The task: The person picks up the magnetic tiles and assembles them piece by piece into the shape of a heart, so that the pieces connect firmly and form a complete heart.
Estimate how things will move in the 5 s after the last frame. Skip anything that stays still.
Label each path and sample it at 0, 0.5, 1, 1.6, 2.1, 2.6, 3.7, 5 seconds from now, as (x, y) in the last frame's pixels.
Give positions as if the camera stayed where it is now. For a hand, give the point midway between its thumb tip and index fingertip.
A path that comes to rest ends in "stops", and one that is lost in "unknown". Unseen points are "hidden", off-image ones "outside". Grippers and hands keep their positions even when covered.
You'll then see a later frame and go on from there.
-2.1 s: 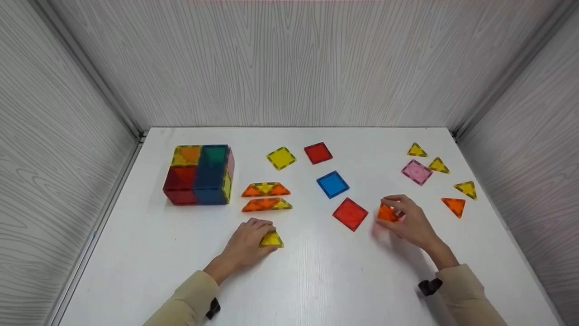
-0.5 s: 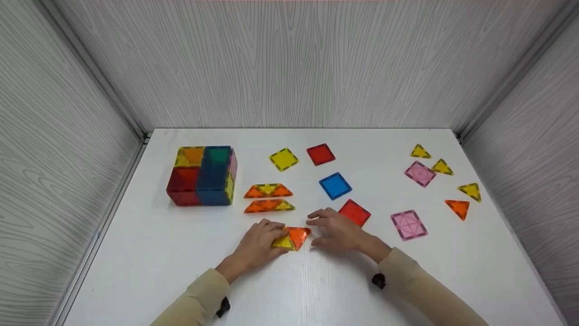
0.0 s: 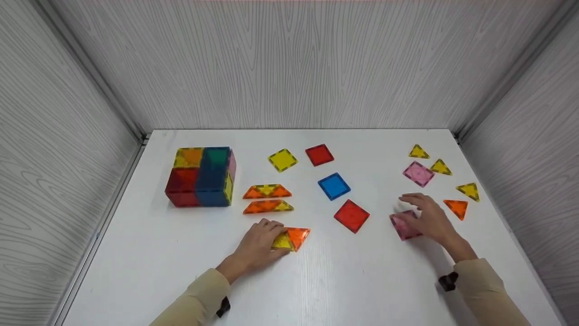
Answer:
yellow triangle tile: (283, 242) (285, 243) (285, 243) (282, 244) (282, 245) (282, 244) (288, 243) (271, 238)
orange triangle tile: (297, 236) (297, 237) (298, 237) (293, 238) (293, 237) (294, 236) (300, 236) (285, 234)
orange triangle tile: (457, 207) (457, 207) (457, 207) (440, 208) (388, 208) (336, 235) (312, 242) (299, 238)
left hand: (286, 235) (292, 235) (291, 235) (289, 236) (287, 236) (288, 235) (295, 234) (274, 230)
right hand: (393, 202) (445, 201) (450, 205) (434, 205) (384, 205) (332, 231) (307, 239) (294, 228)

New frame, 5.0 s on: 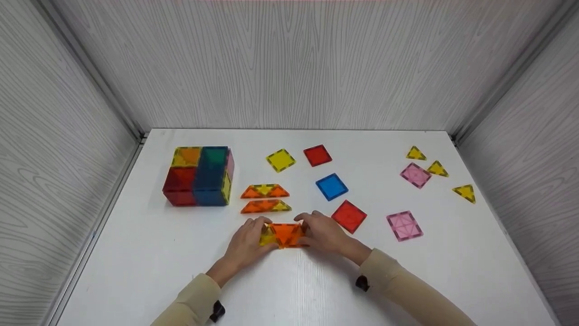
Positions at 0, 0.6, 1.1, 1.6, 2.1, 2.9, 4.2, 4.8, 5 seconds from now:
yellow triangle tile: (269, 237) (255, 226) stops
orange triangle tile: (282, 234) (269, 225) stops
orange triangle tile: (297, 237) (280, 226) stops
yellow triangle tile: (466, 192) (466, 192) (466, 192) (466, 192) (466, 192) (464, 191) (437, 185) (366, 205) (331, 229)
left hand: (271, 230) (255, 222) (253, 221) (247, 225) (243, 226) stops
right hand: (291, 227) (277, 220) (274, 220) (319, 209) (401, 186) (454, 188) (427, 181) (358, 206) (326, 230)

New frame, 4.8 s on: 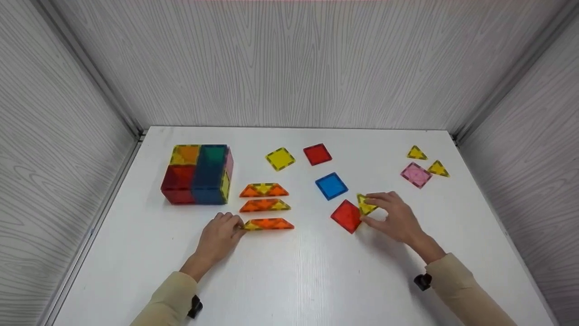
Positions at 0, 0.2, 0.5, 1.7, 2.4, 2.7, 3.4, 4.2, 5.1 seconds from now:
yellow triangle tile: (365, 205) (331, 229) (293, 252) (280, 256) stops
yellow triangle tile: (438, 168) (438, 168) (438, 168) (438, 168) (438, 168) (437, 167) (446, 178) (446, 186) (379, 200)
left hand: (241, 226) (241, 226) (241, 226) (256, 249) (280, 255) stops
right hand: (358, 206) (325, 230) (289, 253) (372, 206) (429, 176) (432, 174) (440, 183) (434, 183) (370, 202)

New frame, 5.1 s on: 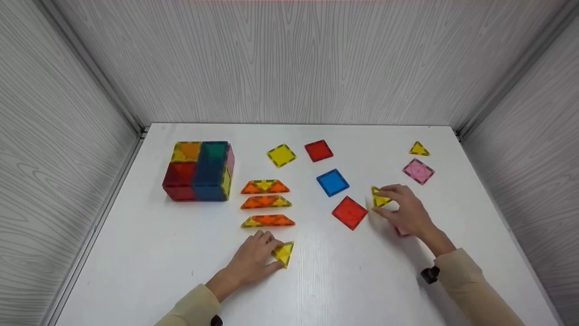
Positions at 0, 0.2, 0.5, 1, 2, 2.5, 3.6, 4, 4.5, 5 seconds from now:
yellow triangle tile: (379, 197) (355, 211) (331, 229) (320, 241) (305, 249) stops
yellow triangle tile: (419, 149) (419, 149) (419, 149) (419, 149) (419, 149) (419, 149) (417, 148) (416, 148) (429, 154) (449, 173)
left hand: (282, 250) (282, 251) (282, 251) (282, 250) (288, 249) (294, 246) (300, 249) stops
right hand: (371, 198) (346, 211) (325, 233) (313, 241) (299, 246) (338, 219) (404, 158) (407, 157) (421, 157) (441, 177)

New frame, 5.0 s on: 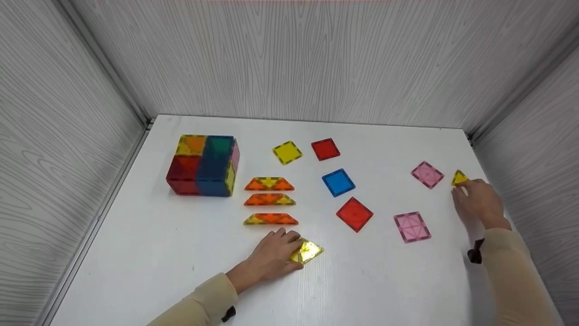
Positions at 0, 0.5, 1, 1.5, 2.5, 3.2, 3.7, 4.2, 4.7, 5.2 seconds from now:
yellow triangle tile: (297, 254) (296, 254) (296, 253) (294, 253) (295, 253) (299, 254) (300, 257) (297, 256) (283, 251) (267, 248)
yellow triangle tile: (309, 251) (310, 251) (309, 250) (308, 250) (308, 249) (311, 248) (313, 250) (308, 252) (294, 249) (280, 248)
yellow triangle tile: (460, 178) (461, 181) (462, 189) (457, 192) (338, 252) (331, 253) (324, 257) (321, 258) (305, 253) (293, 249)
left hand: (300, 250) (300, 251) (300, 251) (299, 250) (298, 250) (303, 246) (305, 248) (300, 248) (283, 243) (267, 246)
right hand: (451, 182) (451, 176) (452, 185) (444, 188) (331, 250) (320, 248) (319, 250) (312, 246) (299, 245) (287, 246)

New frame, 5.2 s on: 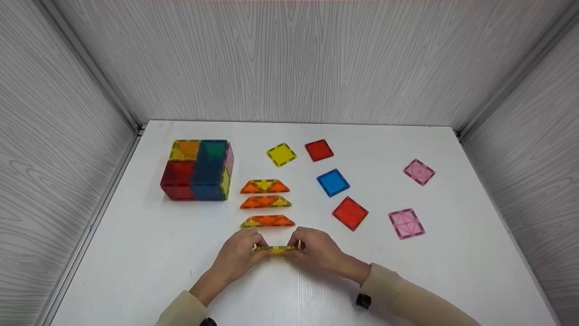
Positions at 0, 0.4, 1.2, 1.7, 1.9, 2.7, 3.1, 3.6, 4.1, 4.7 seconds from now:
yellow triangle tile: (252, 222) (252, 222) (252, 222) (252, 222) (252, 222) (252, 222) (254, 223) (255, 222) (278, 220) (278, 221)
orange triangle tile: (267, 220) (267, 220) (267, 220) (267, 220) (267, 220) (267, 220) (268, 220) (270, 221) (291, 219) (291, 219)
orange triangle tile: (282, 221) (282, 221) (282, 221) (282, 221) (282, 221) (282, 221) (283, 221) (285, 222) (304, 220) (304, 220)
yellow triangle tile: (265, 250) (267, 251) (268, 251) (269, 252) (271, 251) (281, 250) (275, 251) stops
yellow triangle tile: (278, 250) (280, 250) (279, 250) (280, 250) (283, 249) (294, 249) stops
yellow triangle tile: (290, 250) (292, 252) (294, 251) (295, 251) (298, 251) (308, 250) stops
red square tile: (350, 213) (350, 213) (347, 212) (343, 218) (337, 222) (318, 233) stops
left hand: (265, 248) (265, 248) (265, 249) (267, 249) (270, 248) (284, 244) (260, 221) (253, 219) (273, 216) (269, 217)
right hand: (284, 247) (294, 242) (342, 208) (335, 216) (330, 220) (310, 230) (309, 230) (307, 229) (307, 229) (351, 215)

